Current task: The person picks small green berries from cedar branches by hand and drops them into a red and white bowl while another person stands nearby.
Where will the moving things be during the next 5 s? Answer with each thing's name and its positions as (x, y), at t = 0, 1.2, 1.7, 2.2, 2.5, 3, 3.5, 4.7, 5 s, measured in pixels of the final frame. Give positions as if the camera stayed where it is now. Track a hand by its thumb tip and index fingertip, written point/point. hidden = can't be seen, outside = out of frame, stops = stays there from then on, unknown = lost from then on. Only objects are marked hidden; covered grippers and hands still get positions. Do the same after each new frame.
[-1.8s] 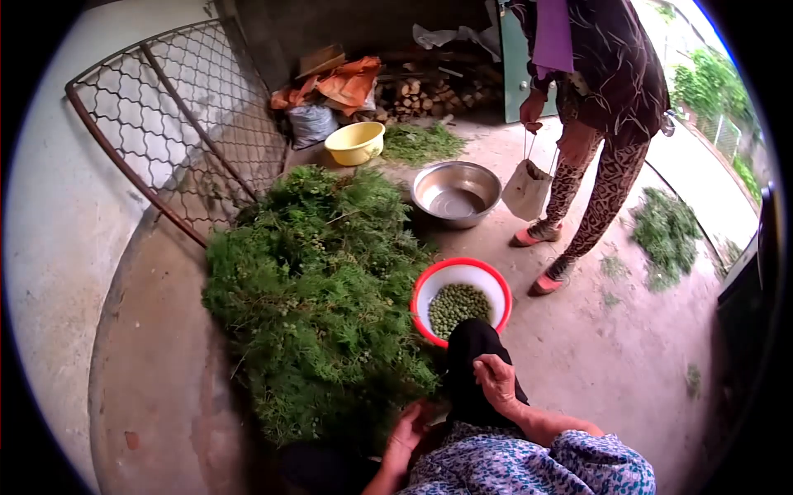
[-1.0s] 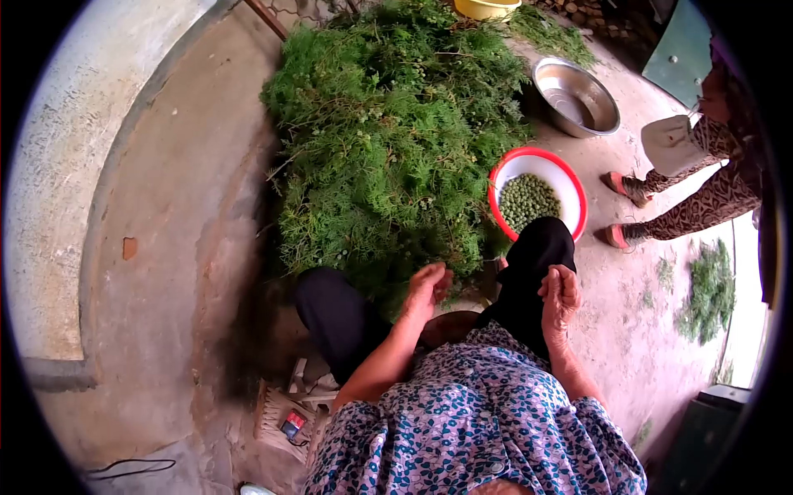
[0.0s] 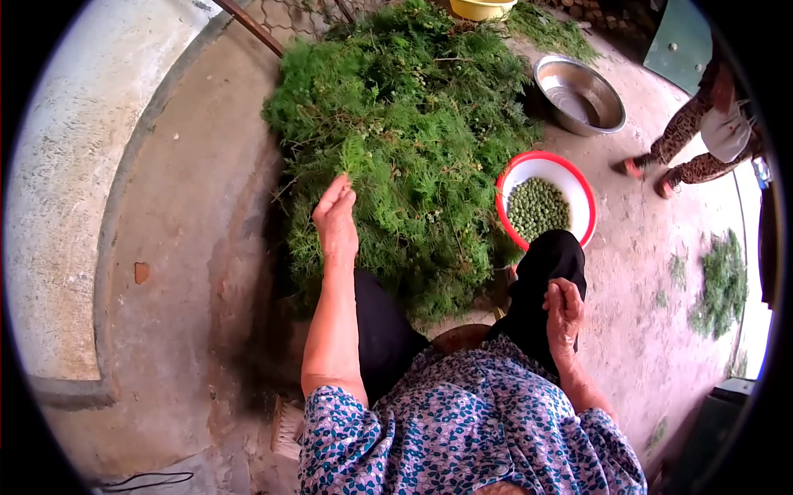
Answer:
left hand: (351, 192)/(342, 177) (444, 271)/(448, 264) (441, 277)/(444, 271) (442, 279)/(444, 273) (447, 281)/(448, 274) (447, 283)/(449, 276) (450, 284)/(451, 277) (459, 308)/(457, 307) (457, 310)/(455, 306)
right hand: (554, 285)/(553, 282) (629, 263)/(625, 259) (584, 222)/(587, 213) (540, 275)/(547, 269) (534, 273)/(542, 268) (530, 275)/(537, 269) stops

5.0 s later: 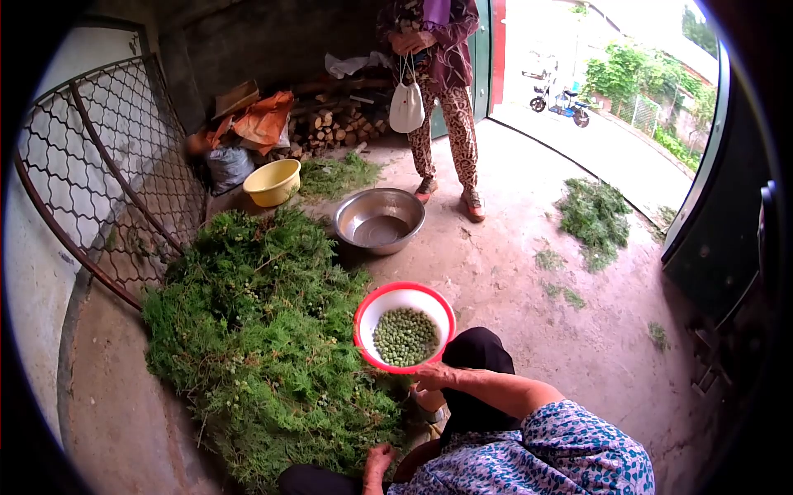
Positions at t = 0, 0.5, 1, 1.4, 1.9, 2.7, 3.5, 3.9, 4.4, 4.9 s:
right hand: (418, 390)/(420, 382) (416, 392)/(418, 383) (416, 393)/(417, 385) (417, 393)/(416, 386) (416, 393)/(415, 385) (413, 390)/(415, 386) (411, 389)/(425, 378) (415, 384)/(420, 379) (436, 344)/(442, 337) (436, 340)/(441, 334)

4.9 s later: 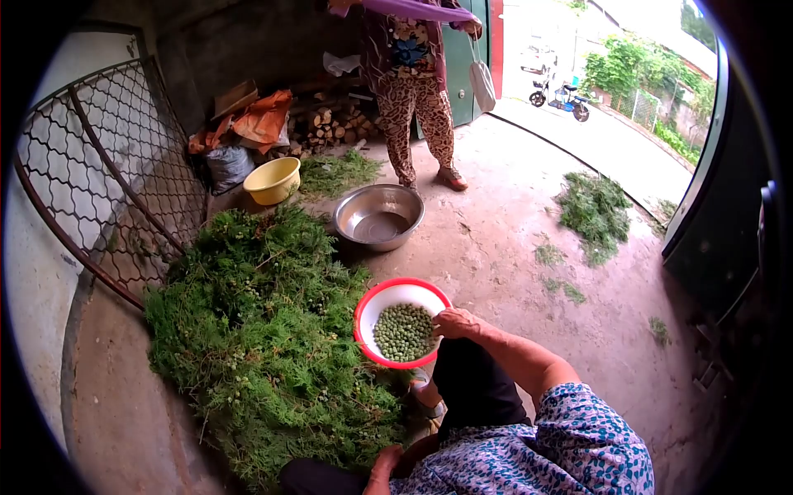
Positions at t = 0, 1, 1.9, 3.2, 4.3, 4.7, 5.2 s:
left hand: (401, 453)/(401, 453) (402, 452)/(400, 454) (402, 450)/(402, 451) (429, 439)/(421, 438) (411, 445)/(405, 441) (346, 420)/(338, 413) (270, 406)/(257, 401)
right hand: (434, 335)/(439, 329) (434, 333)/(439, 328) (421, 339)/(426, 332) (398, 347)/(404, 340) (382, 350)/(381, 343) (392, 345)/(390, 338) (393, 343)/(390, 335)

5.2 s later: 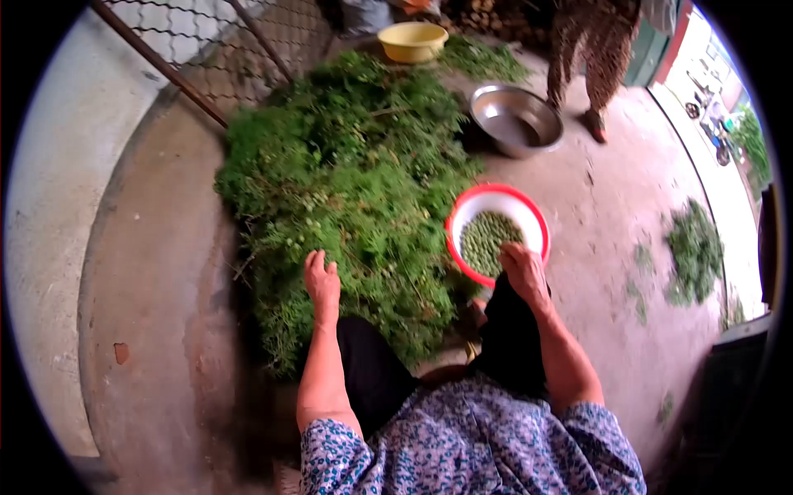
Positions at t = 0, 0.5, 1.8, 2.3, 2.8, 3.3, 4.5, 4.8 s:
cedar branch with green berries: hidden (300, 219) (300, 219) (308, 185) (314, 184) (406, 258) (440, 335) (466, 334)
left hand: (332, 264)/(320, 253) (260, 261)/(251, 255) (319, 225)/(307, 213) (321, 195)/(304, 191) (327, 211)/(319, 204) (405, 297)/(400, 281) (395, 311)/(376, 306) (414, 311)/(402, 303)
right hand: (501, 257)/(501, 247) (505, 259)/(505, 248) (497, 259)/(498, 250) (492, 260)/(492, 250) (491, 260)/(491, 251) (424, 295)/(422, 269) (532, 260)/(529, 254) (470, 295)/(474, 276)

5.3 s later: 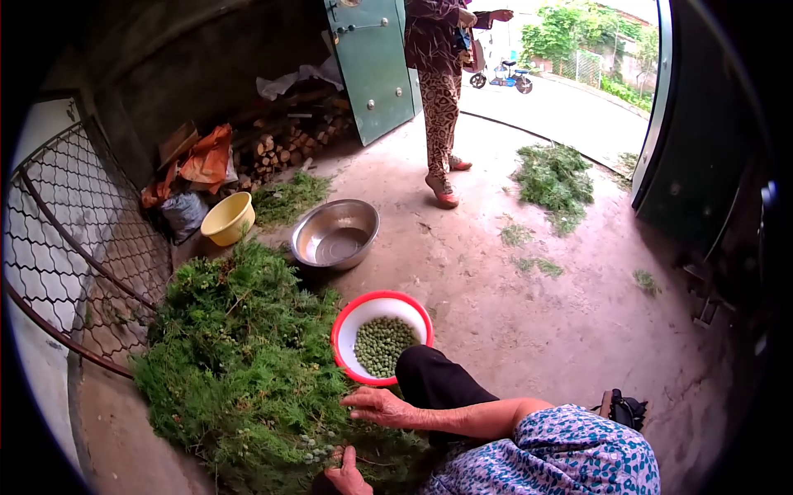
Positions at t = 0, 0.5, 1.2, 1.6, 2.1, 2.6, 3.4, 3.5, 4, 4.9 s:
cedar branch with green berries: (359, 453) (357, 445) (359, 444) (340, 457) (342, 456) (341, 457) (317, 441) (317, 441) (316, 438) (334, 434)
left hand: (351, 448)/(344, 447) (344, 452)/(341, 444) (359, 440)/(360, 439) (319, 446)/(322, 447) (318, 444)/(320, 446) (315, 448)/(318, 451) (297, 447)/(299, 445) (298, 447)/(300, 445) (297, 459)/(295, 457) (303, 454)/(307, 448)
right hand: (355, 414)/(345, 397) (364, 408)/(361, 408) (344, 427)/(347, 416) (375, 364)/(371, 365) (356, 400)/(351, 401) (359, 369)/(358, 374) (359, 463)/(355, 455) (359, 464)/(357, 457) (369, 469)/(374, 469) (370, 425)/(377, 435)

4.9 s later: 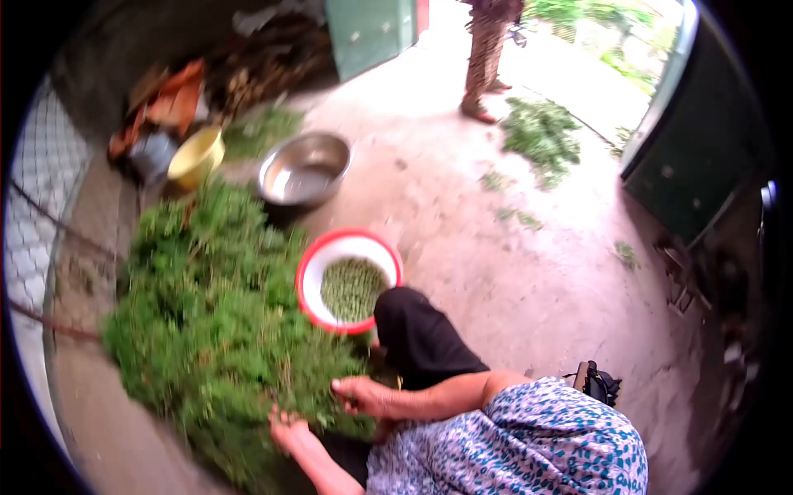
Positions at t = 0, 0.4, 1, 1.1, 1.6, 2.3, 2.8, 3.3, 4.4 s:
cedar branch with green berries: (297, 390) (295, 386) (284, 393) (284, 394) (285, 397) (290, 396) (303, 406) (312, 407) (341, 410)
left hand: (267, 413)/(270, 405) (263, 407)/(269, 401) (259, 408)/(261, 405) (261, 409)/(263, 406) (265, 412)/(264, 411) (267, 408)/(267, 409) (270, 407)/(278, 401) (298, 395)/(303, 395) (338, 391)/(343, 398)
right hand: (333, 383)/(341, 394) (345, 392)/(351, 397) (328, 402)/(330, 404) (322, 413)/(325, 404) (325, 419)/(330, 410) (320, 419)/(334, 426) (349, 303)/(347, 306) (332, 318)/(328, 311) (345, 320)/(343, 326)

